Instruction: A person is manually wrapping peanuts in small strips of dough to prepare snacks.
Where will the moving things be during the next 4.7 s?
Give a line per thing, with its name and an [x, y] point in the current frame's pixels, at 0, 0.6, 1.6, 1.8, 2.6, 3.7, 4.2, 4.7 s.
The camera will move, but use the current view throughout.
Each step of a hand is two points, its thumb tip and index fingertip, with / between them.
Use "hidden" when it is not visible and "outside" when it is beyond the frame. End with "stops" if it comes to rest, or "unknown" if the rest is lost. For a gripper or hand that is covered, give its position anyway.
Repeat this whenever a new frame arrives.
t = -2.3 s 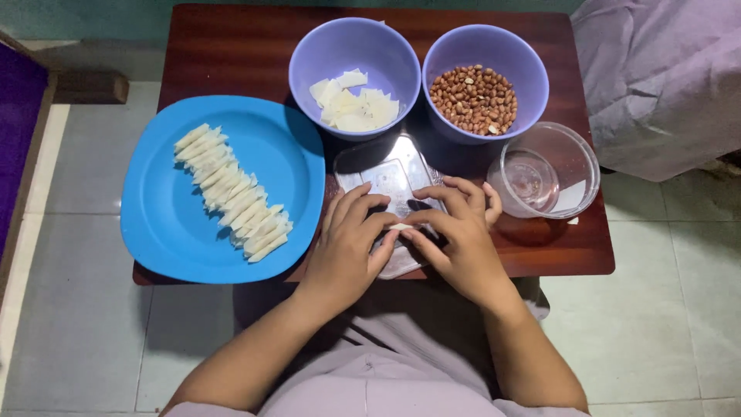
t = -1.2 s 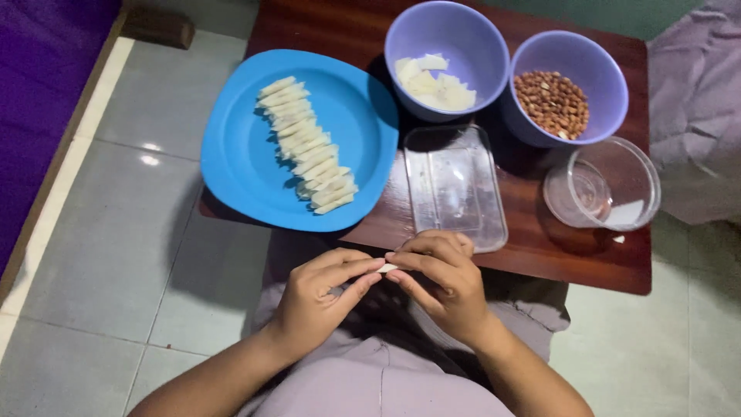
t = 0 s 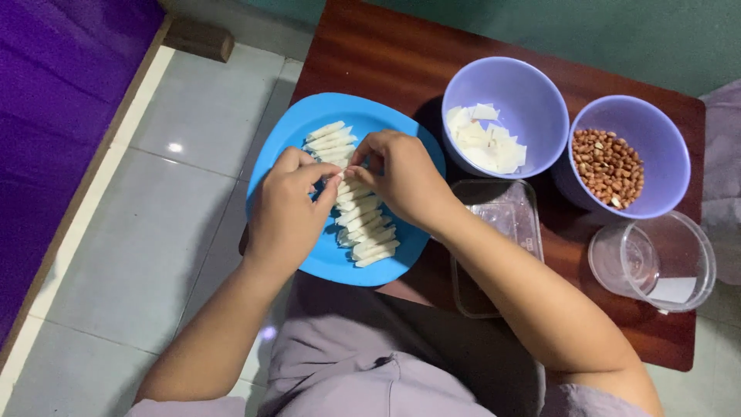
left hand: [331, 177]/[332, 173] [460, 139]/[461, 117] [486, 107]/[499, 85] [480, 112]/[507, 76] [463, 121]/[460, 124] [464, 109]/[455, 114] [473, 112]/[471, 105] [535, 125]/[553, 90]
right hand: [355, 170]/[356, 165] [522, 127]/[527, 105] [520, 135]/[521, 96] [547, 133]/[547, 93] [504, 140]/[494, 126] [504, 129]/[504, 118] [498, 131]/[494, 128] [554, 147]/[548, 139]

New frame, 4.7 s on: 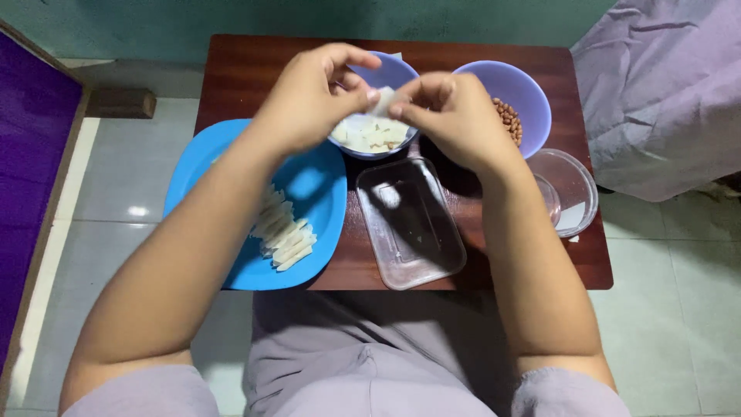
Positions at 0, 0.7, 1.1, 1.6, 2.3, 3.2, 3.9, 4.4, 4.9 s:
small square dough wrapper: [383, 102] [424, 241] [426, 248] [425, 239] [425, 239] [425, 239] [420, 247] [419, 243] [414, 235]
left hand: [370, 100]/[377, 67] [418, 238]/[425, 224] [421, 248]/[422, 237] [440, 237]/[439, 226] [470, 103]/[463, 107] [479, 104]/[474, 101] [420, 259]/[419, 243] [415, 249]/[422, 235] [411, 251]/[419, 244]
right hand: [396, 116]/[391, 110] [427, 256]/[437, 254] [434, 258]/[439, 249] [473, 250]/[468, 235] [495, 114]/[493, 106] [500, 117]/[499, 114] [436, 252]/[435, 247] [423, 260]/[422, 253] [420, 257]/[420, 251]

